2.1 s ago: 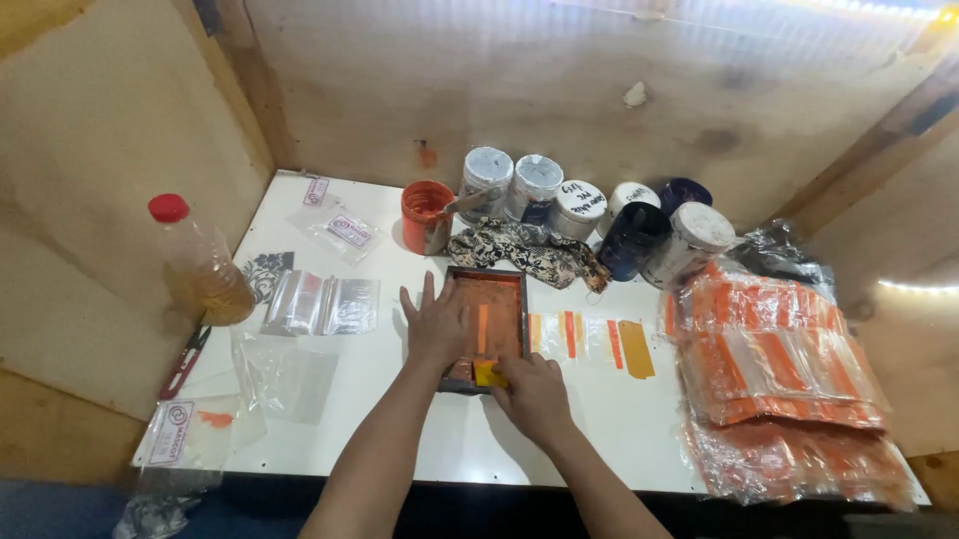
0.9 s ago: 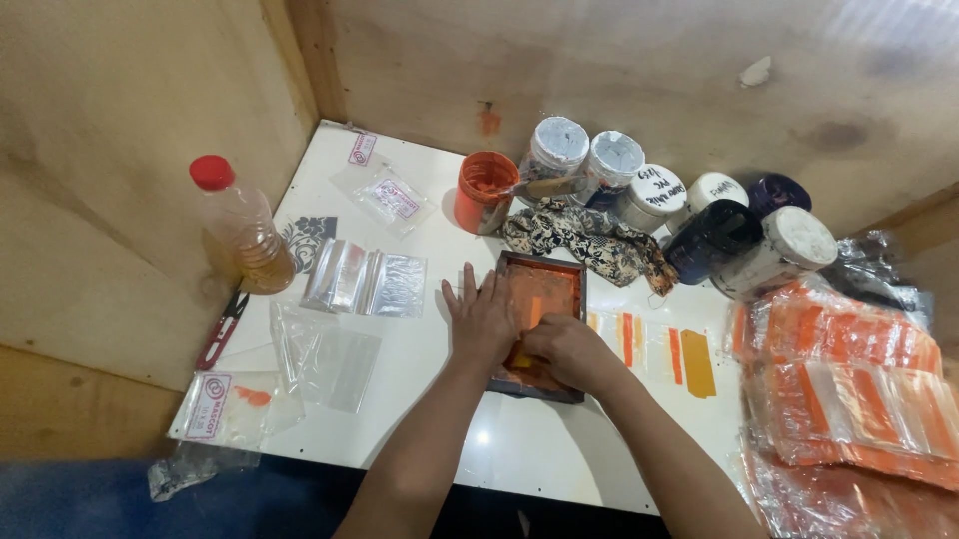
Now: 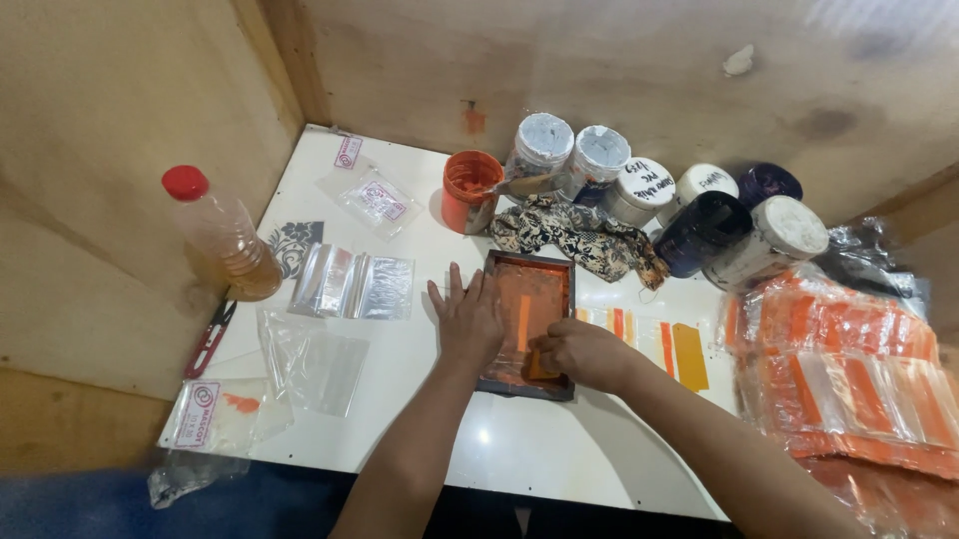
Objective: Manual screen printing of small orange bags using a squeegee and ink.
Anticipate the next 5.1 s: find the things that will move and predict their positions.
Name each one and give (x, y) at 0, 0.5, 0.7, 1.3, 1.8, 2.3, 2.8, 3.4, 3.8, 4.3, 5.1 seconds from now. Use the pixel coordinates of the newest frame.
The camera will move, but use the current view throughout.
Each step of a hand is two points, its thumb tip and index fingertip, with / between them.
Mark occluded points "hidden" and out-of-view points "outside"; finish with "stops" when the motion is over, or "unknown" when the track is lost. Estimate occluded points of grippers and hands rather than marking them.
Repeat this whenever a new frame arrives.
small yellow squeegee: (541, 367) (558, 342) (557, 334) (524, 322) (526, 307) (530, 297) (521, 325) (535, 297) (525, 294) (539, 277) (518, 354)
right hand: (551, 357)/(558, 366) (570, 339)/(564, 337) (564, 335)/(561, 331) (537, 334)/(532, 327) (532, 327)/(529, 311) (538, 309)/(537, 297) (533, 333)/(528, 327) (545, 309)/(542, 299) (531, 300)/(530, 295) (552, 280)/(543, 278) (526, 362)/(519, 361)

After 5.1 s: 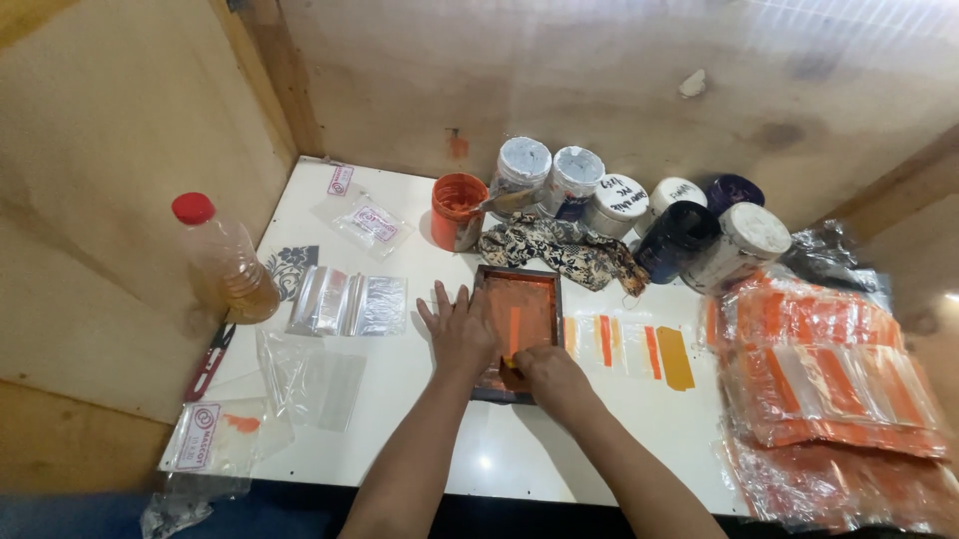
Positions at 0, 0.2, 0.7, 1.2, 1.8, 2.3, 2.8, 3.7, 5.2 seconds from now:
small yellow squeegee: (512, 362) (513, 367) (531, 298) (534, 368) (529, 319) (509, 326) (524, 290) (510, 348) (524, 351)
right hand: (521, 369)/(515, 369) (522, 376)/(519, 373) (542, 308)/(536, 303) (546, 379)/(544, 379) (535, 324)/(537, 320) (508, 352)/(508, 330) (529, 298)/(529, 288) (525, 361)/(514, 352) (538, 355)/(536, 352)

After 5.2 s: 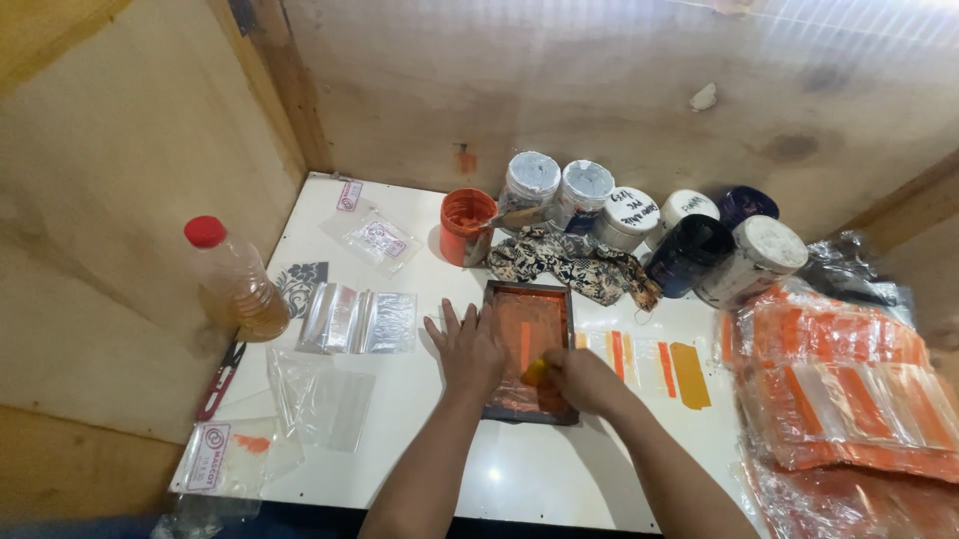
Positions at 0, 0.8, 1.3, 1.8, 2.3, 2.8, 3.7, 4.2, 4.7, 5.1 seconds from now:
small yellow squeegee: (536, 370) (519, 344) (512, 401) (551, 401) (553, 361) (529, 308) (529, 356) (518, 386) (538, 327) (529, 313)
right hand: (551, 375)/(549, 371) (522, 359)/(522, 346) (516, 404)/(501, 398) (552, 399)/(550, 406) (560, 364)/(570, 365) (539, 314)/(533, 304) (540, 360)/(536, 352) (526, 396)/(521, 395) (543, 330)/(544, 328) (525, 330)/(529, 310)

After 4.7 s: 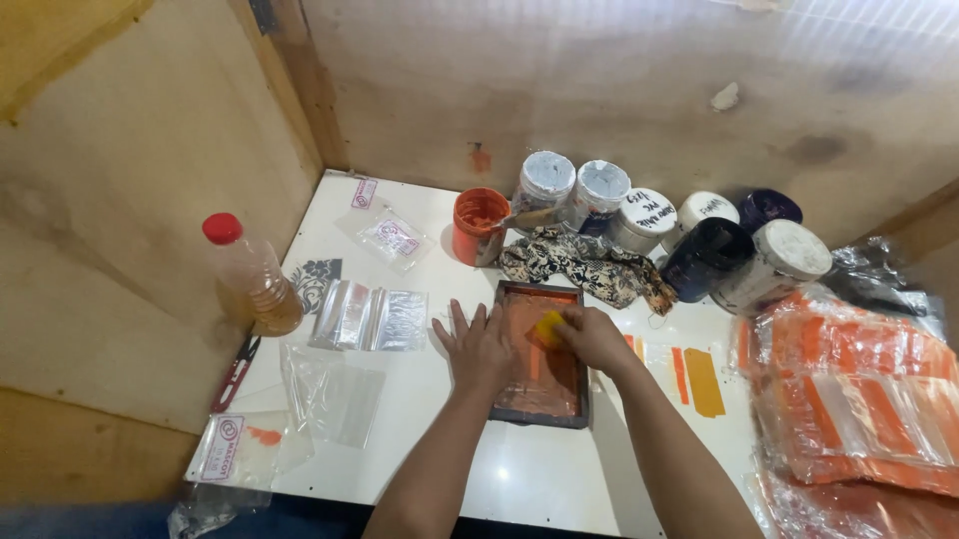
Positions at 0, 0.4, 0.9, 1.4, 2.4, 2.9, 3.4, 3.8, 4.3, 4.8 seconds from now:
small yellow squeegee: (548, 328) (539, 314) (577, 293) (532, 330) (530, 334) (547, 356) (552, 378) (525, 381) (555, 400) (568, 352)
right hand: (553, 331)/(554, 330) (535, 331)/(540, 311) (576, 299)/(580, 292) (539, 342)/(539, 334) (537, 341)/(541, 346) (554, 363)/(553, 359) (568, 391)/(560, 385) (527, 390)/(516, 380) (561, 398)/(556, 402) (574, 355)/(568, 347)

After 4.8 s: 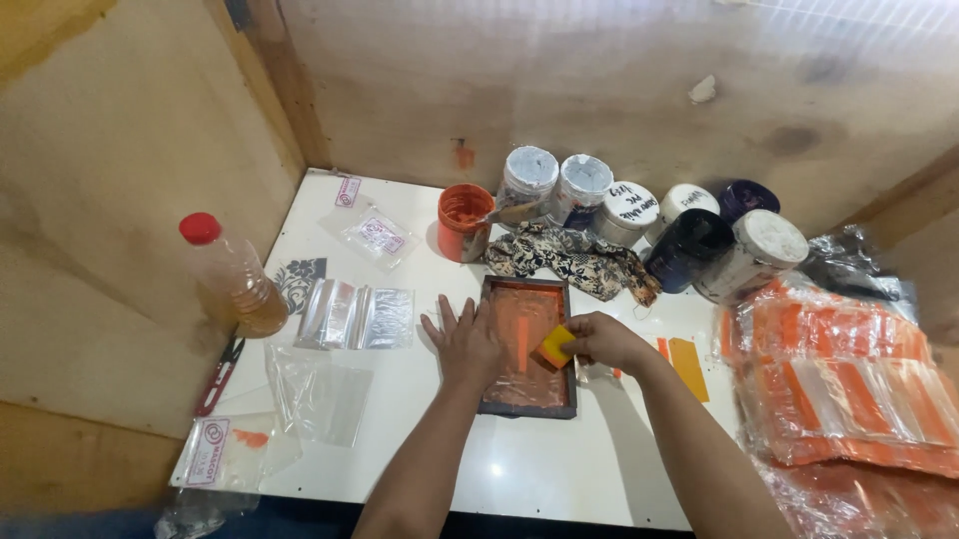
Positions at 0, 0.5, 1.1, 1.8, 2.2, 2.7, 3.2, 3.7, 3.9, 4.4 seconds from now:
small yellow squeegee: (556, 346) (533, 305) (517, 364) (520, 319) (521, 386) (522, 310) (521, 384) (532, 312) (522, 313) (518, 358)
right hand: (562, 349)/(556, 341) (537, 316)/(535, 306) (528, 373)/(520, 370) (525, 325)/(523, 321) (535, 395)/(528, 396) (528, 319)/(525, 313) (539, 399)/(531, 398) (542, 320)/(537, 317) (532, 335)/(527, 315) (516, 377)/(521, 360)

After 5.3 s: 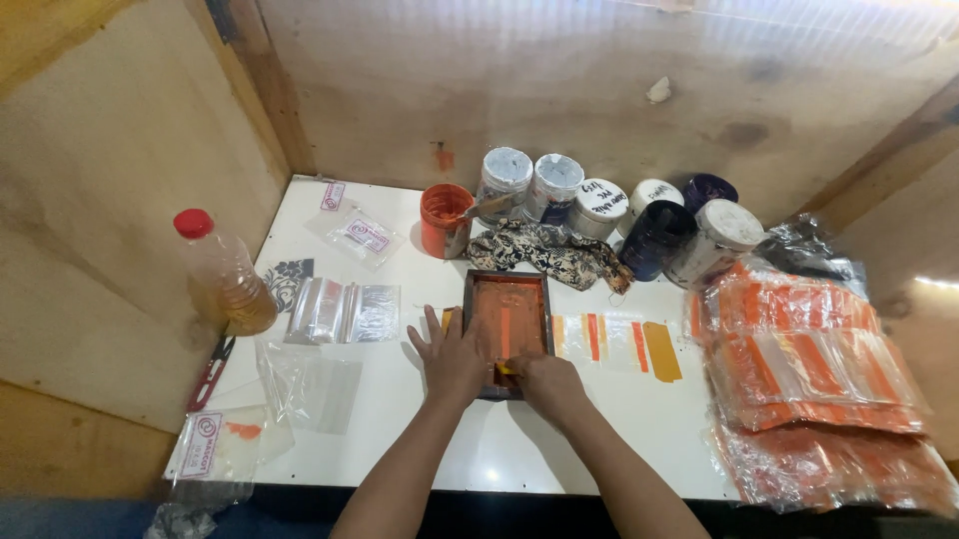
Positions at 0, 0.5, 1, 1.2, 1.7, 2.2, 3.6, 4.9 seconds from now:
small yellow squeegee: (505, 367) (505, 296) (500, 311) (499, 325) (504, 369) (520, 299) (505, 298) (538, 313)
left hand: (476, 343)/(477, 317) (471, 345)/(469, 313) (470, 344)/(469, 314) (471, 346)/(469, 313) (474, 344)/(471, 314) (472, 307)/(468, 286) (470, 307)/(469, 288) (469, 328)/(462, 307)
right hand: (517, 378)/(509, 373) (510, 304)/(506, 295) (516, 323)/(506, 315) (512, 341)/(507, 333) (515, 378)/(512, 381) (519, 311)/(513, 298) (508, 304)/(505, 297) (539, 324)/(536, 315)

